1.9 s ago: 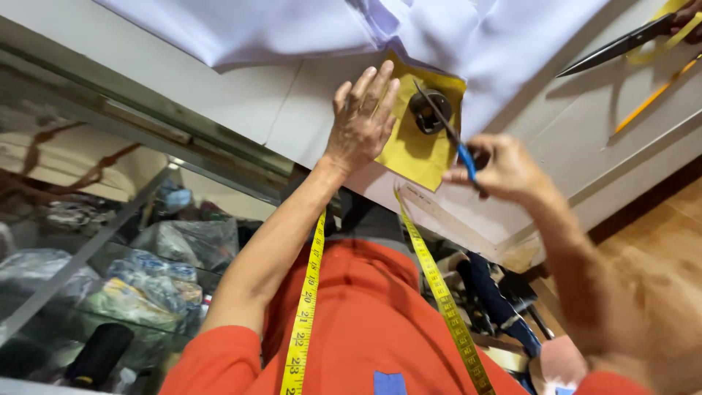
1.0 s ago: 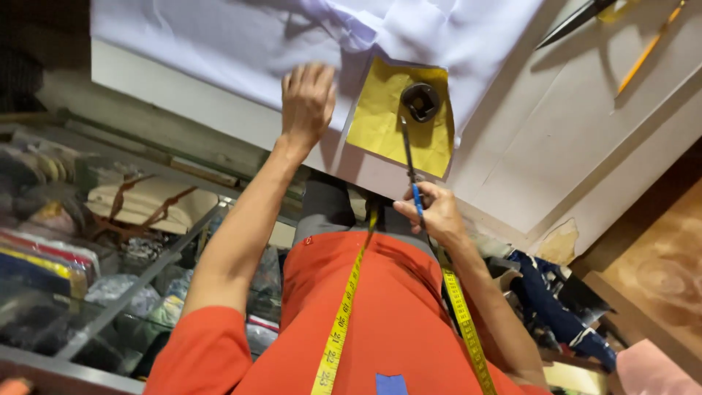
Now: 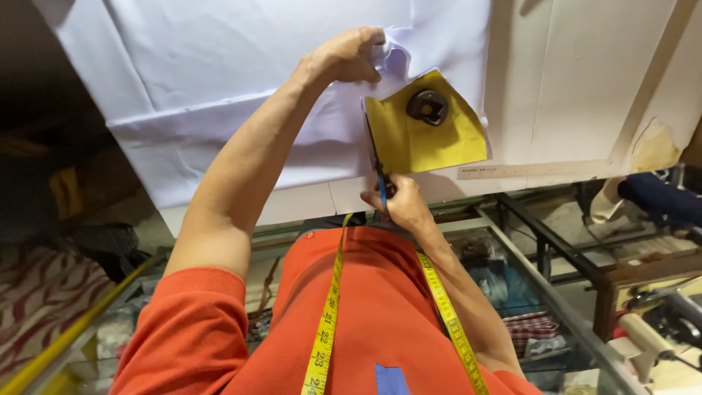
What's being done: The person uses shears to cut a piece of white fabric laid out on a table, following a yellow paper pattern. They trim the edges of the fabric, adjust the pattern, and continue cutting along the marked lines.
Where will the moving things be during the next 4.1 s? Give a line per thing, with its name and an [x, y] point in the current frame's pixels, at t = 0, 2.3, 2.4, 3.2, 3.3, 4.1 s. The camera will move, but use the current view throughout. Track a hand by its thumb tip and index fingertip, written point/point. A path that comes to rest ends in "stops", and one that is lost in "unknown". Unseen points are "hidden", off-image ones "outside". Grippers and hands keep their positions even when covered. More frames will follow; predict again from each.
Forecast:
blue-handled shears: [377, 165] [508, 169] [515, 166] [405, 151] [387, 140] [588, 131]
large white fabric sheet: [230, 82] hidden hidden [296, 78] [291, 75] [342, 39]
right hand: [363, 195]/[377, 195] [490, 198]/[506, 200] [498, 197]/[516, 199] [393, 187]/[417, 175] [371, 171]/[401, 167] [560, 139]/[553, 156]

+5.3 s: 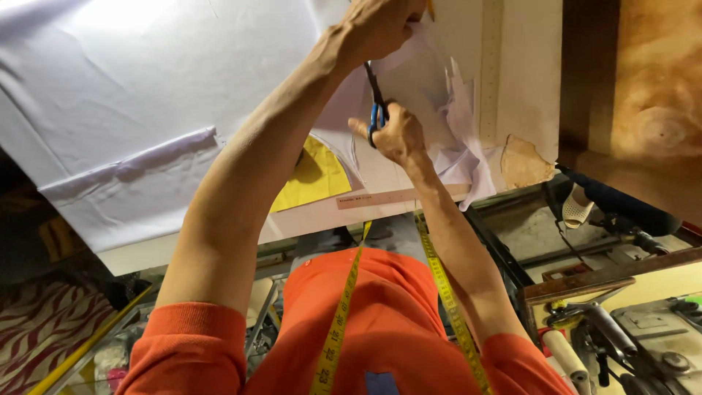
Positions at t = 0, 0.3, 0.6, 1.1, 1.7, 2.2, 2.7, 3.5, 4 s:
blue-handled shears: [376, 97] [378, 99] [377, 90] [430, 219] [543, 253] [461, 188] [419, 128] [366, 92] [357, 93]
large white fabric sheet: [165, 99] [164, 100] [160, 100] [200, 114] [200, 114] [200, 114] [199, 151] [204, 149] [199, 143]
crumpled white fabric scrap: hidden hidden hidden [452, 93] [472, 201] hidden hidden hidden hidden
left hand: [398, 26]/[399, 21] [407, 24]/[406, 24] [413, 28]/[413, 29] [475, 152]/[473, 83] [461, 236]/[474, 227] [370, 165]/[354, 142] [335, 143]/[334, 146] [311, 149]/[318, 143] [310, 149]/[314, 141]
right hand: [351, 123]/[383, 128] [352, 123]/[380, 127] [350, 101]/[380, 110] [415, 243]/[435, 244] [509, 270]/[527, 268] [456, 224]/[467, 206] [431, 153]/[441, 147] [383, 108]/[400, 100] [374, 106]/[391, 99]

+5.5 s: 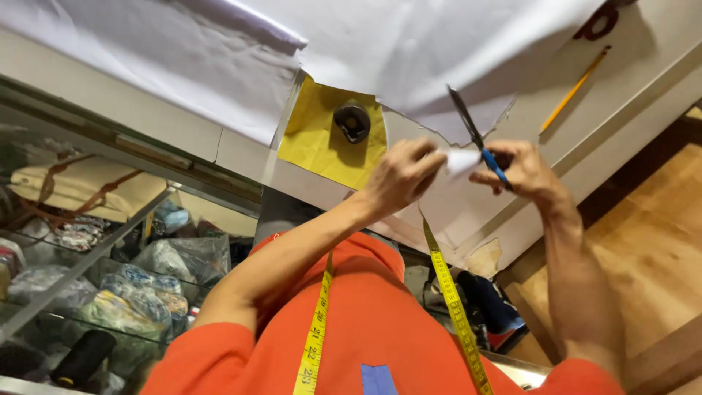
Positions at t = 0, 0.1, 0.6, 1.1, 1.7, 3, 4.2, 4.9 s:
blue-handled shears: [478, 140] [485, 160] [430, 221] [425, 233] [390, 249] [378, 228] [373, 223] [374, 218]
yellow paper pattern: [331, 134] [331, 134] [331, 134] [328, 128] [326, 118] stops
small white fabric scrap: [461, 161] [501, 137] hidden hidden hidden hidden hidden hidden
left hand: [442, 160]/[444, 158] [477, 132]/[485, 124] [350, 169]/[355, 158] [359, 176]/[362, 173] [365, 191]/[369, 179] [380, 186]/[384, 184] stops
right hand: [469, 181]/[471, 166] [469, 193]/[476, 183] [412, 241]/[423, 235] [406, 253]/[416, 248] [368, 263]/[377, 271] [356, 236]/[375, 251] [352, 232]/[372, 247] [360, 230]/[374, 238]

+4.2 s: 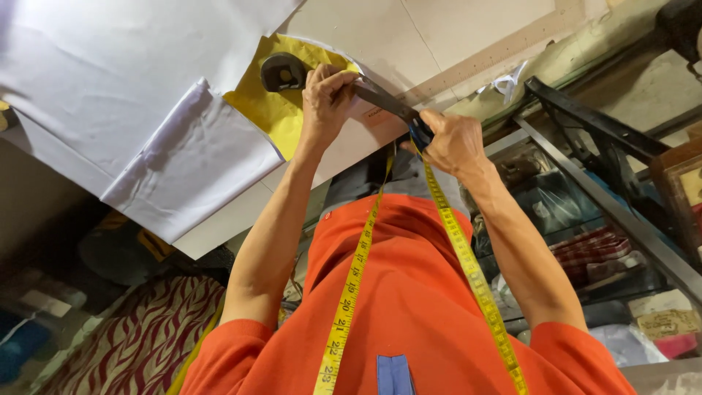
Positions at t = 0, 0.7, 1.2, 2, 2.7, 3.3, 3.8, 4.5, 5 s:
blue-handled shears: [408, 115] [405, 111] [403, 115] [427, 99] [427, 131] [408, 107] [400, 79] [397, 73] [387, 71]
left hand: [356, 90]/[360, 79] [361, 88]/[360, 83] [358, 89]/[359, 80] [340, 86]/[353, 75] [349, 94]/[356, 80] [352, 86]/[354, 76] stops
right hand: [402, 145]/[436, 135] [406, 134]/[430, 125] [396, 146]/[420, 118] [410, 134]/[434, 129] [409, 167]/[438, 169] [408, 141]/[438, 129] [458, 86]/[452, 89] [425, 102]/[446, 80] [416, 99]/[442, 83]

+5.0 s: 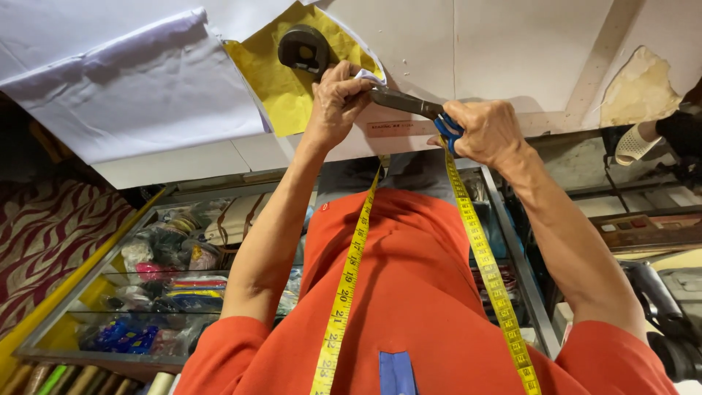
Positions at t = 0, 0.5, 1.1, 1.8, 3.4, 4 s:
blue-handled shears: [426, 109] [440, 102] [556, 71] [546, 75] stops
yellow paper pattern: [294, 72] [295, 75] [313, 81] [313, 81] hidden hidden
black round tape measure case: [303, 49] [303, 49] [308, 55] [340, 58] outside outside
curved white fabric piece: hidden hidden hidden hidden [328, 78] [314, 74]
left hand: [374, 93]/[379, 88] [377, 96]/[381, 88] [334, 81]/[296, 31] [359, 80]/[326, 41] unknown
right hand: [431, 132]/[459, 128] [434, 134]/[462, 121] [518, 119]/[574, 85] [390, 123]/[398, 50] [387, 103]/[398, 99] [377, 118]/[383, 119]

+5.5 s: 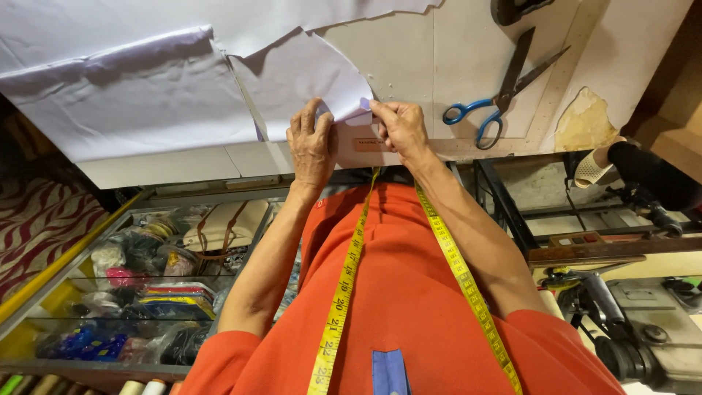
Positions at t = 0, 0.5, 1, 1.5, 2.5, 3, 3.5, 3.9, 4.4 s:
curved white fabric piece: [302, 83] [299, 83] [286, 84] [289, 82] [319, 104] [305, 159] [189, 216] [232, 192] [267, 179]
left hand: [332, 124]/[330, 123] [335, 125]/[330, 118] [352, 116]/[362, 106] [345, 116]/[344, 121] [312, 81]/[308, 74] [230, 115]/[230, 119] [1, 257]/[19, 255] [188, 262]/[196, 264] [253, 242]/[252, 238]
right hand: [374, 102]/[371, 115] [364, 111]/[365, 111] [355, 123]/[355, 132] [352, 124]/[351, 122] [359, 146]/[358, 151] [386, 174]/[390, 155] [341, 184]/[354, 189] [336, 216]/[339, 218] [316, 218]/[314, 218]

